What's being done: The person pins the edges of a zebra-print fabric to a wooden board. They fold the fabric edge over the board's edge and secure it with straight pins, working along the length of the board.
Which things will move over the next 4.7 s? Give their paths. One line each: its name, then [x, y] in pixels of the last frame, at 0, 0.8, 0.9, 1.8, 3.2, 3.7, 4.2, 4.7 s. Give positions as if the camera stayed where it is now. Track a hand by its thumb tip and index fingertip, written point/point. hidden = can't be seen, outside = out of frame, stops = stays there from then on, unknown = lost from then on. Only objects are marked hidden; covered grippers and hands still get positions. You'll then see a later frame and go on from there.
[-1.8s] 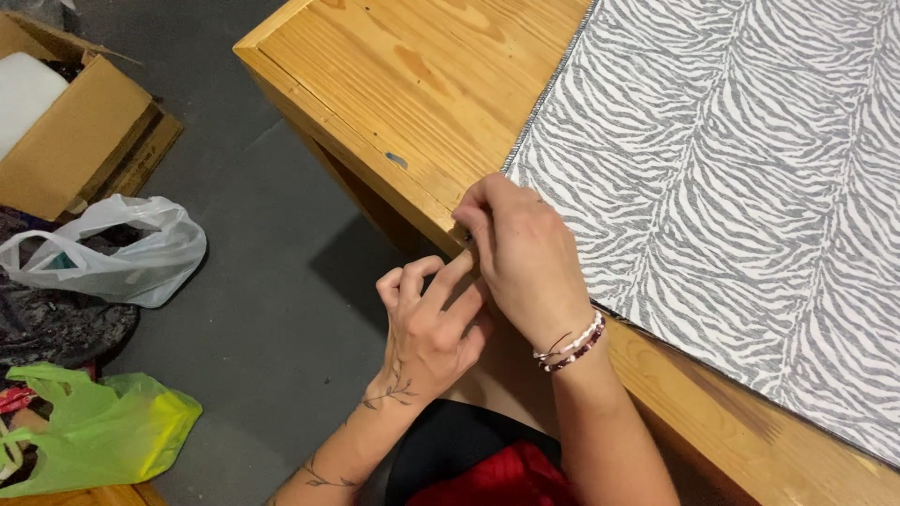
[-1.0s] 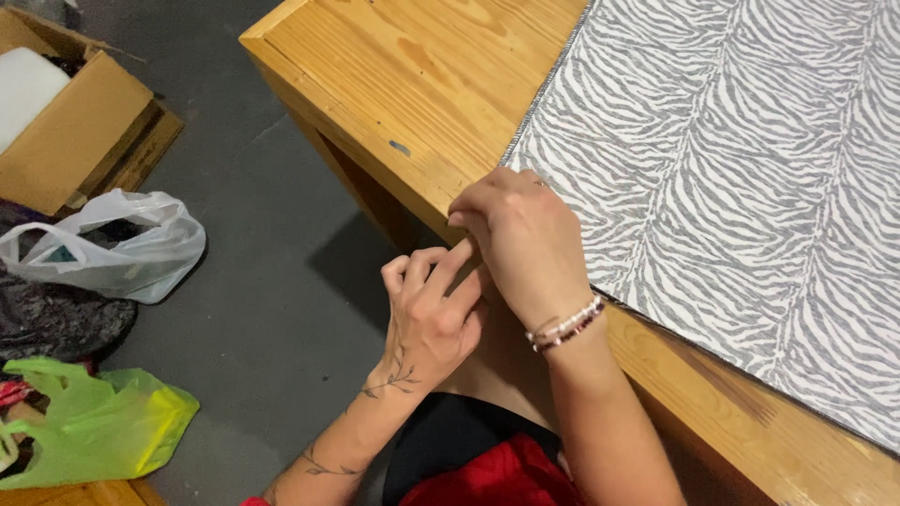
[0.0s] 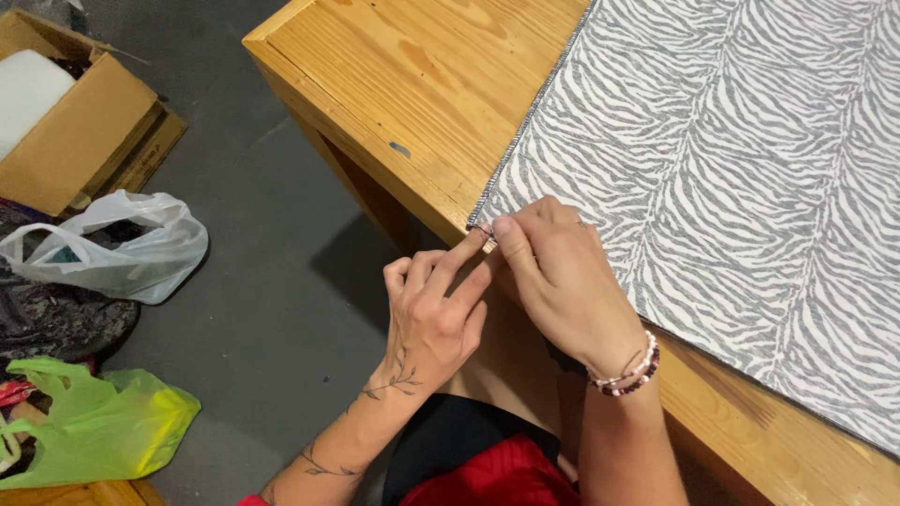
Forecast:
zebra-print fabric: [738, 171] [737, 178] [737, 178] [737, 180] [736, 185] [745, 177] [767, 177] [730, 143]
left hand: [475, 286]/[499, 261] [486, 233]/[502, 222] [488, 235]/[499, 223] [491, 232]/[475, 231] [507, 222]/[486, 235] [501, 244]/[523, 240] [486, 256]/[520, 243] [486, 217]/[499, 220]
right hand: [502, 221]/[507, 269] [520, 230]/[509, 224] [520, 237]/[512, 232] [520, 269]/[526, 252] [556, 265]/[531, 247] [561, 281]/[533, 248] [553, 284]/[532, 247] [549, 290]/[534, 250]

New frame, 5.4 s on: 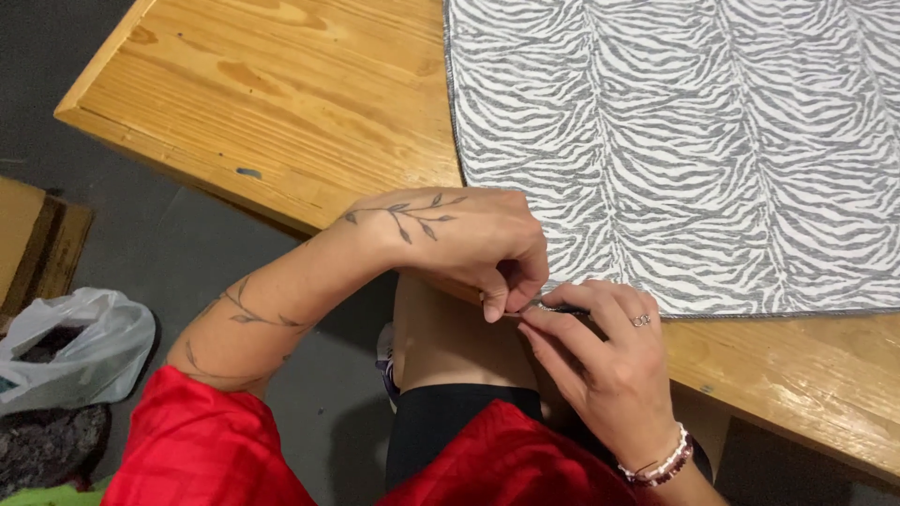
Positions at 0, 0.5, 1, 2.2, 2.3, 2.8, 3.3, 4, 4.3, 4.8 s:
zebra-print fabric: [689, 148] [655, 153] [629, 159] [603, 166] [601, 165] [598, 169] [595, 172] [591, 176] [609, 171] [603, 169]
left hand: [492, 306]/[488, 310] [469, 301]/[472, 300] [458, 274]/[455, 296] [448, 316]/[465, 312] [452, 309]/[465, 314] [443, 298]/[456, 296] [441, 295]/[452, 299] [481, 266]/[477, 291] [478, 273]/[461, 291] [474, 290]/[474, 276]
right hand: [527, 325]/[528, 311] [520, 315]/[527, 308] [504, 325]/[485, 319] [493, 318]/[488, 314] [490, 318]/[484, 311] [475, 315]/[478, 314] [471, 320]/[473, 317] [536, 335]/[506, 315] [480, 321]/[456, 316] [490, 317]/[478, 308]

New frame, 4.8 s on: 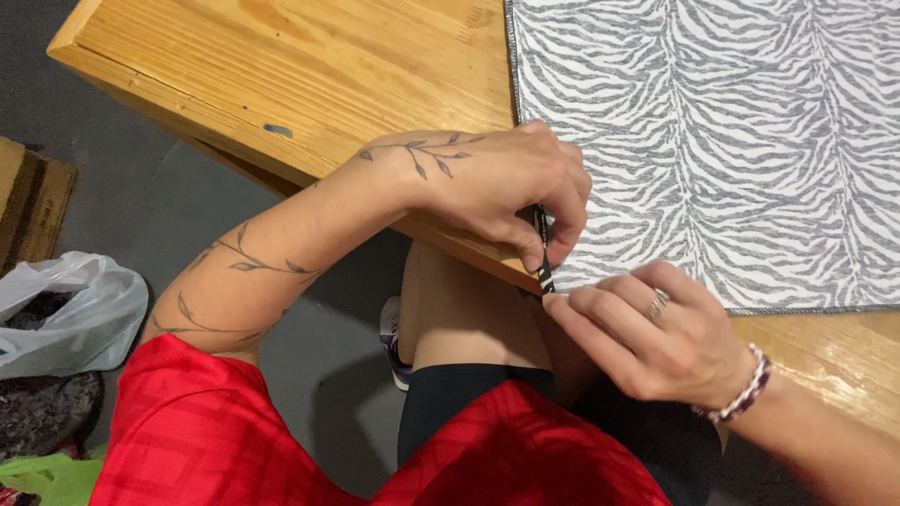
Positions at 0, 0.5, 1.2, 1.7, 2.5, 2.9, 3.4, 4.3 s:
zebra-print fabric: [714, 146] [709, 149] [707, 156] [739, 133] [712, 123] [709, 127] [699, 134] [735, 123]
left hand: [539, 276]/[542, 261] [546, 263]/[530, 245] [544, 257]/[543, 242] [533, 255]/[537, 248] [535, 278]/[550, 277] [525, 278]/[562, 274] [531, 283]/[561, 277] [493, 320]/[562, 286]
right hand: [572, 308]/[554, 298] [560, 316]/[558, 302] [563, 313]/[566, 305] [574, 312]/[564, 295] [581, 305]/[561, 299] [587, 321]/[572, 297] [583, 329]/[568, 301] [595, 315]/[592, 288]

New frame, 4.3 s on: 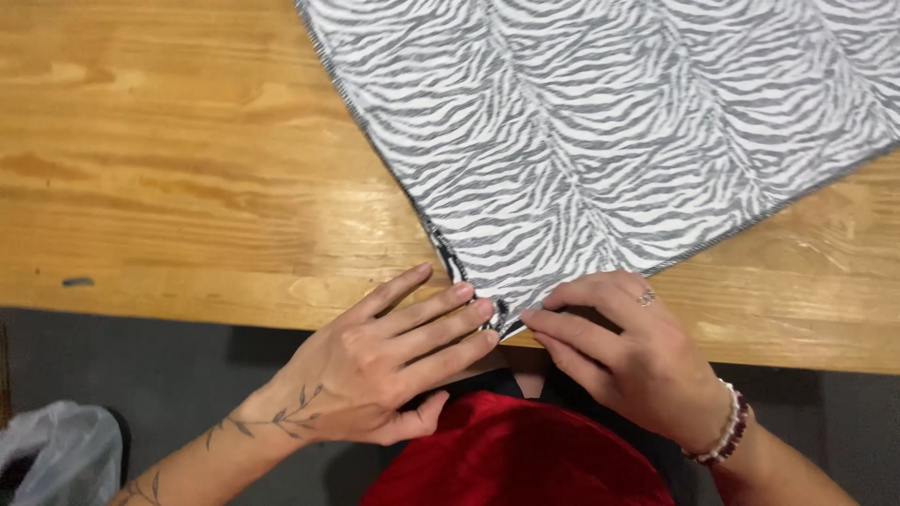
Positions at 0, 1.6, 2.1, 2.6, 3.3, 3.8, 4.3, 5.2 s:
zebra-print fabric: [584, 119] [666, 62] [776, 87] [802, 24] outside outside outside outside
left hand: [453, 389]/[498, 335] [546, 334]/[567, 306] [736, 373]/[718, 378] unknown

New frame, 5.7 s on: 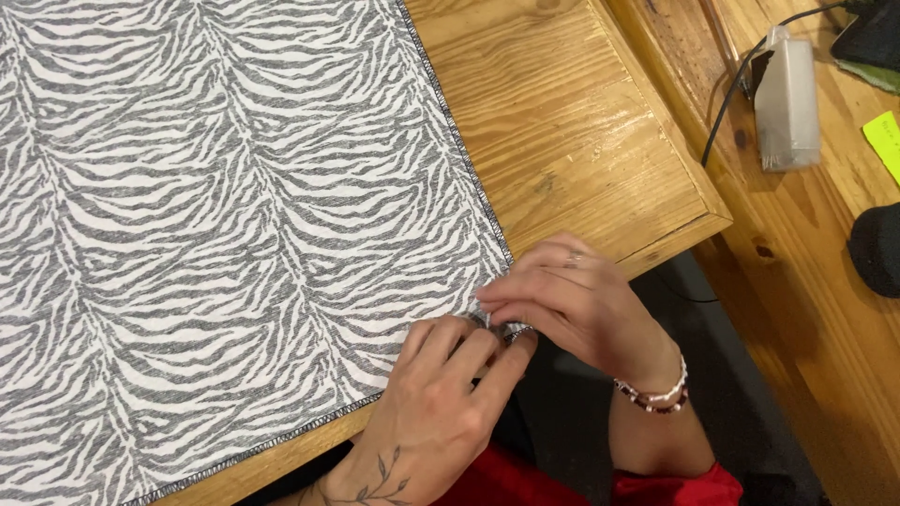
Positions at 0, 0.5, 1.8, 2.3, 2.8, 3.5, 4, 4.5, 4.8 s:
zebra-print fabric: [225, 225] [228, 227] [239, 255] [231, 258] [233, 247] [200, 248] [67, 203] [94, 193] [80, 197]
clear plastic pin box: [789, 122] [789, 122] [789, 122] [789, 122] [789, 122] [774, 138] [514, 334] [522, 314] [524, 315]
clear plastic lid with hang tab: [782, 69] [782, 69] [782, 69] [782, 69] [782, 69] [793, 61] [548, 324] [636, 129] [541, 163]
left hand: [500, 358]/[530, 331] [515, 351]/[520, 310] [492, 328]/[479, 340] [474, 346]/[507, 318] [489, 373]/[509, 322] [528, 361]/[518, 315] [505, 351]/[483, 298] [512, 355]/[479, 308] [514, 352]/[482, 308]
right hand: [495, 309]/[485, 293] [531, 336]/[529, 306] [530, 315]/[542, 318] [515, 311]/[550, 310] [531, 320]/[528, 315] [735, 144]/[788, 127] [507, 370]/[515, 308] [636, 200]/[664, 142] [562, 197]/[574, 121]

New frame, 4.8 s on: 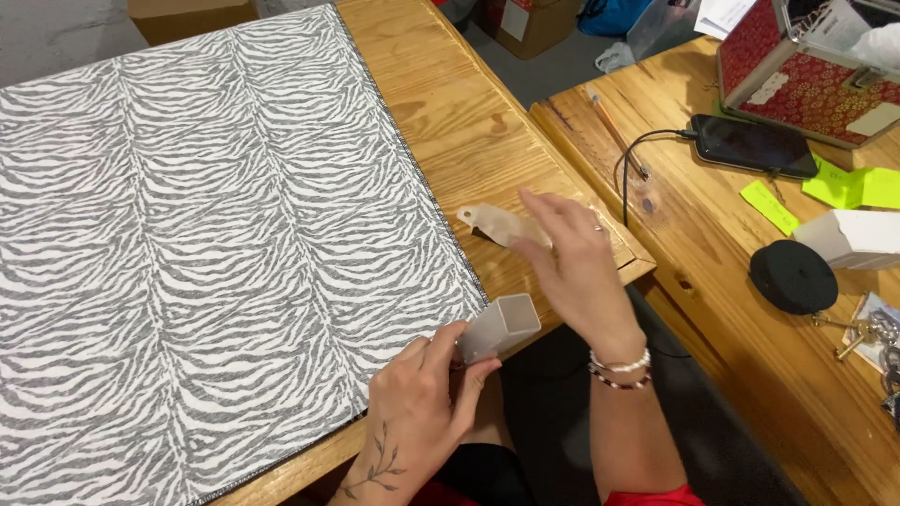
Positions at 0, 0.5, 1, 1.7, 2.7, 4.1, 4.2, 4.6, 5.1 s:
zebra-print fabric: [204, 253] [185, 266] [147, 293] [121, 297] [124, 298] [221, 308] [227, 307] [245, 306] [249, 307]
clear plastic pin box: [498, 329] [494, 315] [404, 235] [300, 230] [212, 247] stops
straight pin: hidden hidden hidden hidden hidden [372, 250] [378, 259] [422, 289] [448, 290]
left hand: [495, 363]/[469, 331] [472, 353]/[447, 323] [473, 372]/[455, 339] [469, 375]/[458, 358] [470, 381]/[471, 365] [465, 378]/[484, 342] [462, 378]/[485, 342] [466, 376]/[486, 343] [470, 378]/[485, 346]
right hand: [519, 248]/[521, 198] [539, 284]/[504, 270] [445, 237]/[417, 221] [339, 209]/[323, 209] [276, 239]/[258, 218] [384, 249]/[383, 248] [389, 257]/[385, 254] [440, 292]/[430, 287] [463, 289]/[449, 290]

